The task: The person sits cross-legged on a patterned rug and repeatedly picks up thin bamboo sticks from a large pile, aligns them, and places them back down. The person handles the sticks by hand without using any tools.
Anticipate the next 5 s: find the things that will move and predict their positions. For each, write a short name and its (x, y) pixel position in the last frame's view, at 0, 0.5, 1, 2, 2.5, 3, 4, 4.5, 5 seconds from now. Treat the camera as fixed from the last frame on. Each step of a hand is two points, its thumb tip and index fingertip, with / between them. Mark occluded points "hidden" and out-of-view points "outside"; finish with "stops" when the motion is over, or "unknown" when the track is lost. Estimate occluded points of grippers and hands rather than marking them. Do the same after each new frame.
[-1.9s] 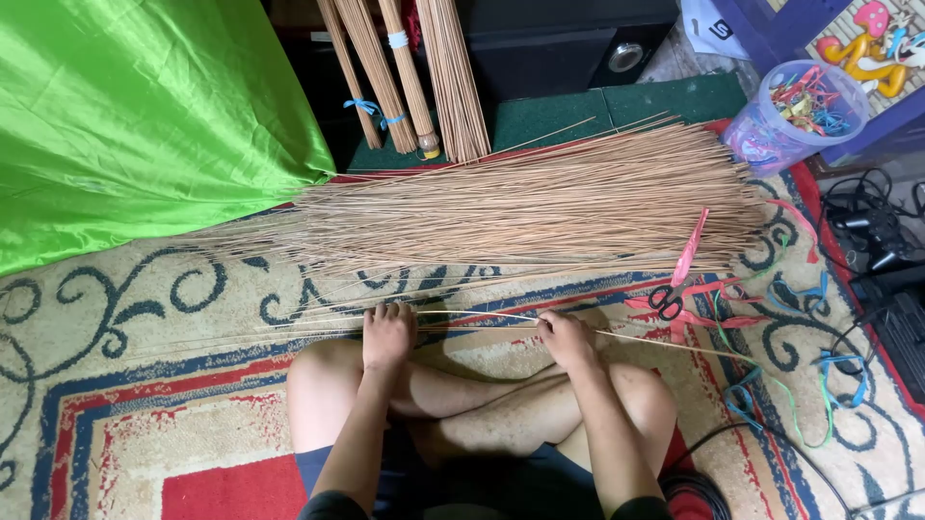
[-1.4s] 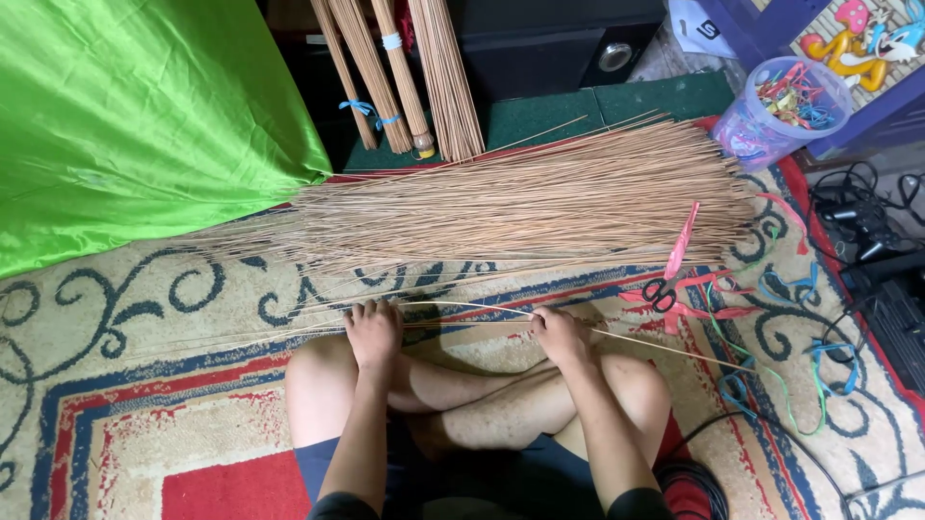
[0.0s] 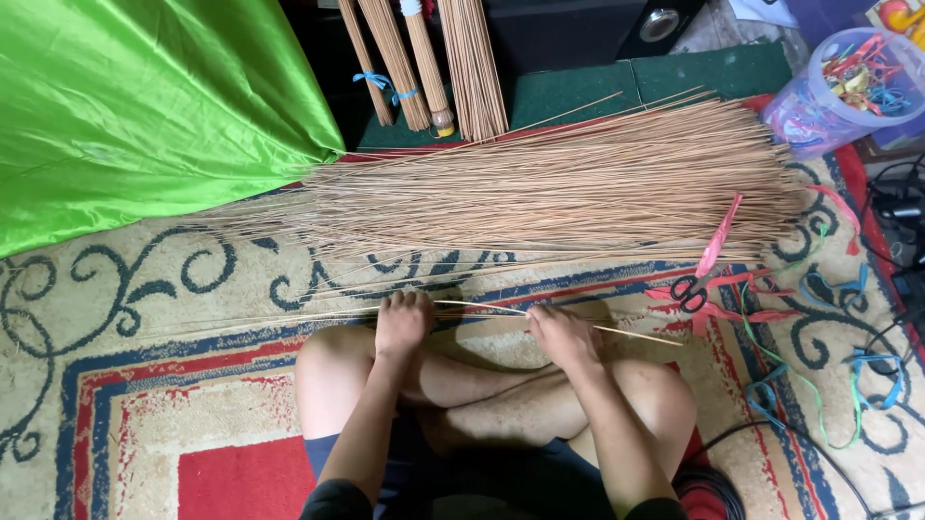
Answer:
thin bamboo stick: (455, 302) (445, 299) (451, 302) (460, 309) (461, 302) (472, 288) (480, 290) (481, 310) (479, 295)
left hand: (429, 305)/(421, 305) (424, 304)/(413, 306) (428, 305)/(413, 308) (431, 311)/(421, 313) (424, 307)/(416, 310) (410, 299)/(404, 306) (418, 299)/(411, 303) (437, 309)/(429, 312) (423, 304)/(415, 310)
right hand: (529, 320)/(533, 319) (540, 317)/(543, 315) (557, 311)/(570, 325) (535, 320)/(538, 320) (544, 311)/(543, 310) (573, 316)/(564, 304) (555, 305)/(555, 304) (532, 318)/(531, 315) (548, 307)/(549, 304)

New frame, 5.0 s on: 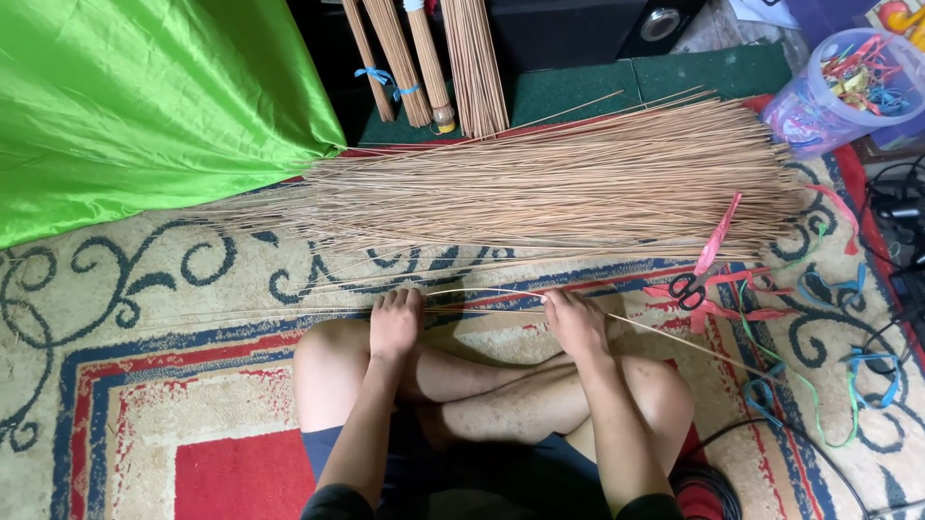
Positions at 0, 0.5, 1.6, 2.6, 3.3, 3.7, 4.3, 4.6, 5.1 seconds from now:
thin bamboo stick: (477, 289) (477, 283) (457, 292) hidden hidden hidden hidden hidden hidden
left hand: (422, 298)/(414, 304) (412, 295)/(404, 299) (415, 293)/(408, 291) (438, 316)/(435, 315) (430, 302)/(423, 296) (442, 319)/(420, 316) (436, 309)/(421, 309) (437, 309)/(424, 307) (439, 307)/(432, 307)
right hand: (546, 301)/(547, 299) (549, 298)/(549, 294) (553, 314)/(548, 308) (558, 323)/(552, 309) (538, 311)/(546, 310) (573, 296)/(562, 299) (555, 314)/(554, 342) (539, 314)/(552, 333) (546, 309)/(552, 304)

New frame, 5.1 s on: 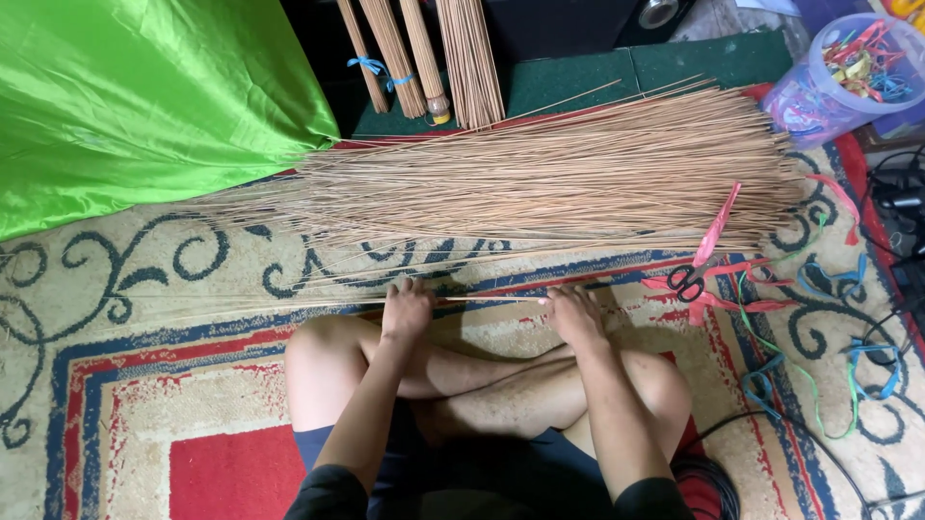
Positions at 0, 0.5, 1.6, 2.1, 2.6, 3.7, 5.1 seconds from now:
thin bamboo stick: hidden hidden (466, 278) (460, 284) (454, 297) (461, 299) (473, 298)
left hand: (434, 302)/(427, 302) (452, 306)/(446, 301) (405, 281)/(401, 283) (403, 291)/(393, 293) (422, 302)/(412, 301) (422, 299)/(415, 300) (418, 296)/(412, 298)
right hand: (542, 303)/(548, 298) (540, 311)/(532, 308) (538, 286)/(531, 277) (550, 295)/(544, 288) (528, 305)/(526, 299) stops

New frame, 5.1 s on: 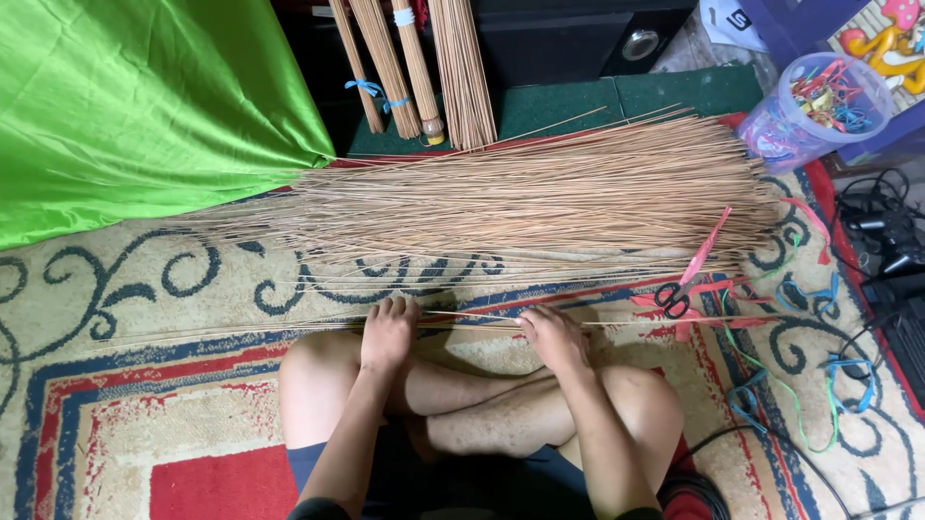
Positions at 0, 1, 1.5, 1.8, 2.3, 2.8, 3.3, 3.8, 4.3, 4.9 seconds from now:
small bunch of thin bamboo sticks: (448, 326) (448, 326) (448, 326) (448, 326) (448, 326) (448, 326) (448, 326) (448, 326) (456, 329) (435, 297)
thin bamboo stick: (470, 315) (469, 316) (465, 298) (457, 304) (448, 309) (457, 304) (457, 314) (456, 315) hidden hidden
left hand: (415, 312)/(409, 315) (421, 319)/(413, 316) (396, 308)/(387, 308) (403, 310)/(393, 310) (407, 310)/(400, 311) (411, 313)/(400, 314) (417, 315)/(411, 315) (424, 318)/(416, 313) (440, 324)/(437, 324) (408, 300)/(408, 298)
right hand: (520, 323)/(521, 319) (523, 324)/(524, 319) (536, 316)/(538, 314) (533, 321)/(533, 318) (558, 318)/(557, 320) (542, 312)/(543, 314) (528, 318)/(528, 318) (538, 334)/(534, 326) (542, 331)/(537, 325) (586, 311)/(580, 301)

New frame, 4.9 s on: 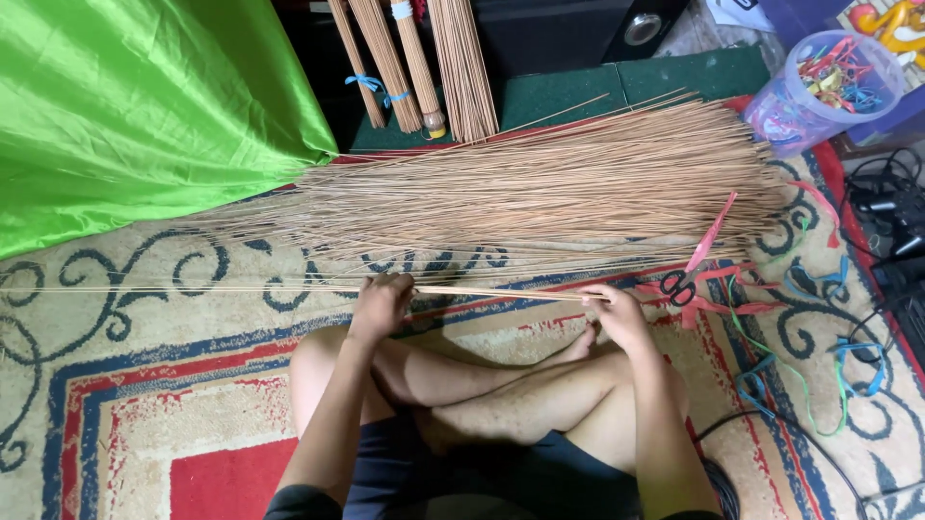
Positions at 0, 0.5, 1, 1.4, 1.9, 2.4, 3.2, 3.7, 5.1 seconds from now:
small bunch of thin bamboo sticks: (437, 290) (441, 309) (449, 317) (448, 313) (455, 307) (454, 311) (448, 317) stops
left hand: (410, 293)/(410, 291) (413, 309)/(415, 313) (429, 317)/(424, 316) (423, 313)/(416, 308) (431, 311)/(430, 309) (437, 314)/(433, 313) (434, 292)/(429, 286) (416, 293)/(405, 297) (393, 302)/(384, 302)
right hand: (586, 300)/(580, 290) (592, 305)/(592, 280) (611, 286)/(582, 281) (552, 315)/(565, 330) (553, 315)/(557, 316) (563, 320)/(559, 318) (547, 324)/(548, 314) (559, 314)/(560, 280) (560, 312)/(568, 314)

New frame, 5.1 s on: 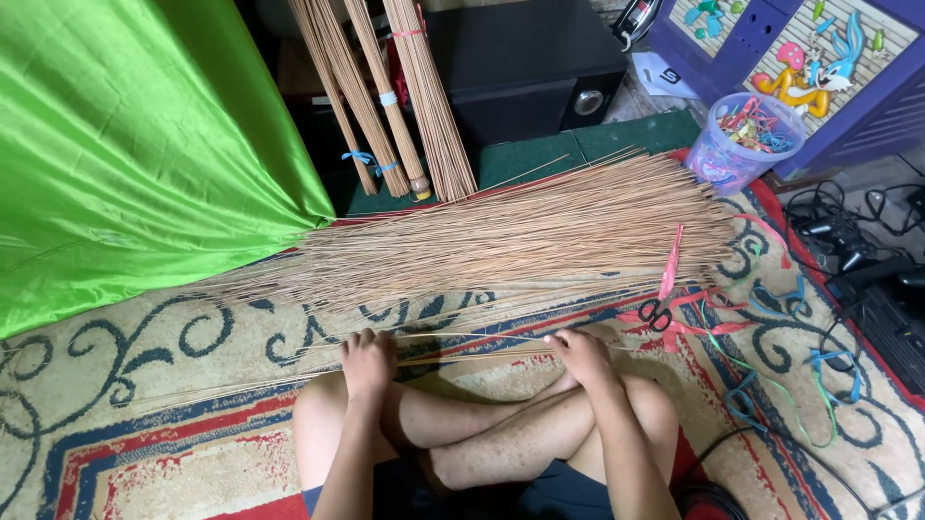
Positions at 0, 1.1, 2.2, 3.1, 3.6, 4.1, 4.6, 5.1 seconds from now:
small bunch of thin bamboo sticks: (434, 360) (434, 360) (453, 360) (452, 349) (430, 359) (434, 343) stops
left hand: (392, 343)/(383, 344) (398, 342)/(392, 341) (436, 358)/(433, 360) (427, 353)/(425, 352) (401, 362)/(403, 360) (422, 352)/(407, 347) (422, 348)/(411, 351) (411, 345)/(402, 345)
right hand: (546, 338)/(554, 341) (546, 337)/(548, 338) (538, 350)/(533, 342) (524, 347)/(531, 342) (538, 325)/(516, 329) (532, 334)/(528, 333) (574, 301)/(542, 310) (520, 344)/(521, 347)

